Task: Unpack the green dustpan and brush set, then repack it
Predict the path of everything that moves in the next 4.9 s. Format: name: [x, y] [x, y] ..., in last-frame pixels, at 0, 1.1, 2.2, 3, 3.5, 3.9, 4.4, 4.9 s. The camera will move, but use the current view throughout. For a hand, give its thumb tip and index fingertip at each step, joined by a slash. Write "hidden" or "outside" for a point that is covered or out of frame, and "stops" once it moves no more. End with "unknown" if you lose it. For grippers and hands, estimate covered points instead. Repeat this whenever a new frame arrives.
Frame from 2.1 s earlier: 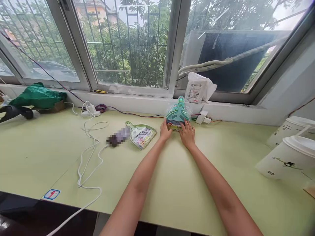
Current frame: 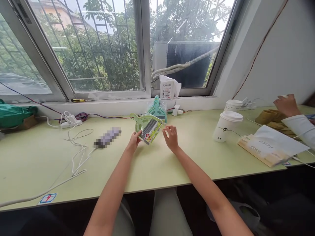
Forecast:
light green dustpan: [149, 127] [152, 131] [145, 133] [140, 133] [143, 142] [162, 144] stops
green hand brush with grey bristles: [149, 125] [151, 130] [145, 132] [166, 138] [176, 141] [164, 145] stops
colourful paper label card: [153, 132] [157, 135] [198, 128] stops
clear plastic packaging bag: [149, 127] [140, 130] [81, 131] stops
left hand: [143, 131]/[142, 129] [130, 127]/[133, 128] [136, 127]/[139, 130] [131, 128]/[133, 130] [134, 134]/[133, 136] [152, 141]/[150, 144] [149, 140]/[157, 136] [152, 143]/[155, 145]
right hand: [163, 130]/[161, 131] [160, 132]/[162, 130] [176, 127]/[170, 130] [169, 126]/[168, 129] [173, 137]/[175, 136] [162, 138]/[162, 137] [158, 141]/[159, 140] [157, 141]/[157, 141]

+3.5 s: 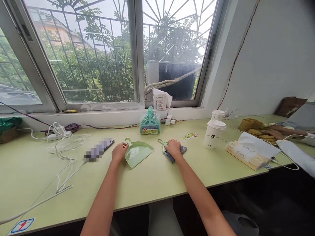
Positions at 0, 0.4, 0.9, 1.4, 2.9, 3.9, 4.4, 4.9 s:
light green dustpan: [137, 153] [156, 154] [156, 152] [157, 153] [138, 142] [144, 141] stops
green hand brush with grey bristles: [170, 150] [159, 155] [157, 151] [158, 153] [139, 143] [144, 140] stops
colourful paper label card: [190, 136] [190, 136] [190, 136] [190, 136] [165, 143] [149, 143] stops
left hand: [128, 145]/[127, 147] [147, 151]/[144, 154] [143, 150]/[151, 146] [146, 153]/[149, 155] [134, 142]/[134, 142] [145, 144]/[142, 141] stops
right hand: [167, 146]/[169, 145] [156, 148]/[157, 147] [153, 151]/[153, 149] [151, 151]/[151, 151] [171, 144]/[164, 144] [145, 149]/[146, 141] [147, 149]/[147, 142] [153, 141]/[153, 139]

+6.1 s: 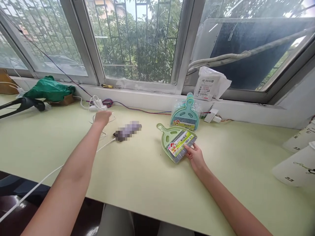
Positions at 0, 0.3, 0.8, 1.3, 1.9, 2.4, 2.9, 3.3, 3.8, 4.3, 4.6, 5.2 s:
light green dustpan: [176, 141] [178, 142] [184, 142] [185, 140] [181, 143] [181, 142] [185, 134] [187, 134] [184, 135] [183, 134] [182, 136] [178, 133]
green hand brush with grey bristles: [176, 140] [178, 141] [184, 141] [185, 139] [182, 142] [181, 141] [185, 133] [187, 133] [184, 134] [183, 133] [182, 135] [178, 132]
colourful paper label card: [181, 143] [183, 145] [189, 143] [190, 142] [187, 144] [186, 143] [190, 139] [192, 139] [189, 140] [186, 141] [185, 142] [182, 139]
clear plastic packaging bag: [104, 119] [133, 131] [139, 140] [157, 142] [158, 142] [167, 132] [180, 127] [192, 134] [191, 137] [190, 141] [188, 143] [183, 141]
left hand: [116, 115]/[115, 112] [126, 118]/[128, 120] [149, 144]/[149, 138] [165, 138]/[159, 137] [151, 133]/[152, 133] [166, 134]/[166, 134] [168, 133]/[165, 125] [181, 143]/[183, 139] [179, 143]/[179, 138] [178, 145]/[175, 139] [179, 147]/[177, 140] [174, 144]/[170, 134]
right hand: [184, 145]/[187, 141] [186, 146]/[189, 142] [192, 145]/[195, 142] [194, 144]/[196, 140] [191, 146]/[193, 142] [190, 145]/[191, 141] [194, 143]/[194, 140] [196, 143]/[196, 141] [193, 143]/[193, 141] [189, 144]/[190, 141] [186, 146]/[188, 142] [188, 149]/[186, 142]

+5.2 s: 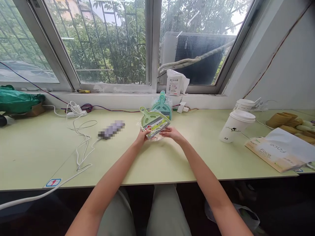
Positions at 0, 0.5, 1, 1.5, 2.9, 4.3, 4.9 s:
light green dustpan: [154, 123] [151, 125] [155, 128] [160, 119] [160, 110] stops
green hand brush with grey bristles: [154, 122] [151, 124] [155, 127] [160, 119] [160, 110] stops
colourful paper label card: [157, 127] [154, 128] [155, 133] [160, 127] [160, 116] stops
clear plastic packaging bag: [154, 124] [151, 125] [154, 128] [160, 120] [160, 110] stops
left hand: [151, 131]/[149, 125] [146, 131]/[148, 129] [152, 135]/[152, 130] [152, 131]/[148, 121] [151, 116]/[148, 113] [137, 131]/[142, 129] [131, 127]/[133, 124]
right hand: [163, 133]/[161, 129] [167, 127]/[164, 125] [166, 130]/[168, 123] [169, 128]/[171, 125] [170, 114]/[174, 107] [173, 122]/[174, 120] [170, 118]/[170, 118]

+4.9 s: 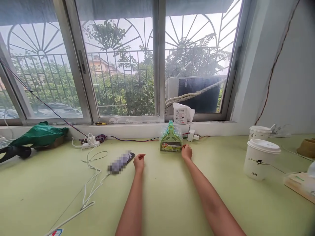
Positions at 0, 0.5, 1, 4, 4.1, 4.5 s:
light green dustpan: [171, 140] [169, 153] [163, 158] [174, 170] [169, 169] [168, 172]
green hand brush with grey bristles: [171, 140] [169, 153] [163, 158] hidden [195, 162] [197, 172]
colourful paper label card: [171, 147] [169, 159] [165, 166] [210, 161] stops
clear plastic packaging bag: [171, 140] [169, 153] [163, 158] [121, 159] stops
left hand: [143, 158]/[145, 155] [151, 154]/[154, 155] [156, 157]/[157, 156] [164, 158]/[165, 163] [160, 160]/[160, 163] [159, 160]/[157, 162]
right hand: [183, 147]/[182, 147] [182, 154]/[184, 154] [177, 161]/[176, 159] unknown

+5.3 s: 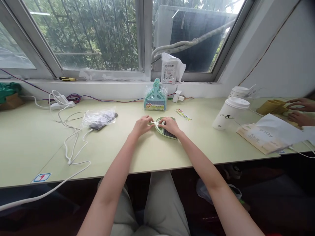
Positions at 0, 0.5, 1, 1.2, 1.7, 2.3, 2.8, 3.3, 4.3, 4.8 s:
light green dustpan: [164, 128] [163, 127] [160, 126] [159, 123] [140, 113] [143, 113] [151, 115] [149, 115] [152, 115] [151, 115]
green hand brush with grey bristles: [165, 128] [165, 127] [160, 126] [160, 123] [141, 113] [144, 113] [151, 115] [149, 115] [152, 114] [151, 113]
colourful paper label card: [183, 115] [183, 115] [183, 115] [183, 115] [159, 126] [165, 122] [158, 117] [157, 121] [159, 118] [156, 117]
left hand: [155, 126]/[154, 124] [149, 126]/[153, 127] [156, 119]/[157, 116] [158, 124]/[157, 118] [136, 114]/[135, 113] [141, 115]/[139, 113] [148, 113]/[147, 113] [146, 113]/[145, 113] [152, 121]/[149, 114] [150, 117]/[149, 113]
right hand: [158, 125]/[159, 125] [157, 126]/[157, 125] [158, 118]/[161, 119] [166, 113]/[164, 113] [163, 123]/[162, 123] [166, 119]/[166, 120] [154, 119]/[154, 114] [155, 119]/[156, 115] [157, 118]/[165, 107] [157, 119]/[160, 116]

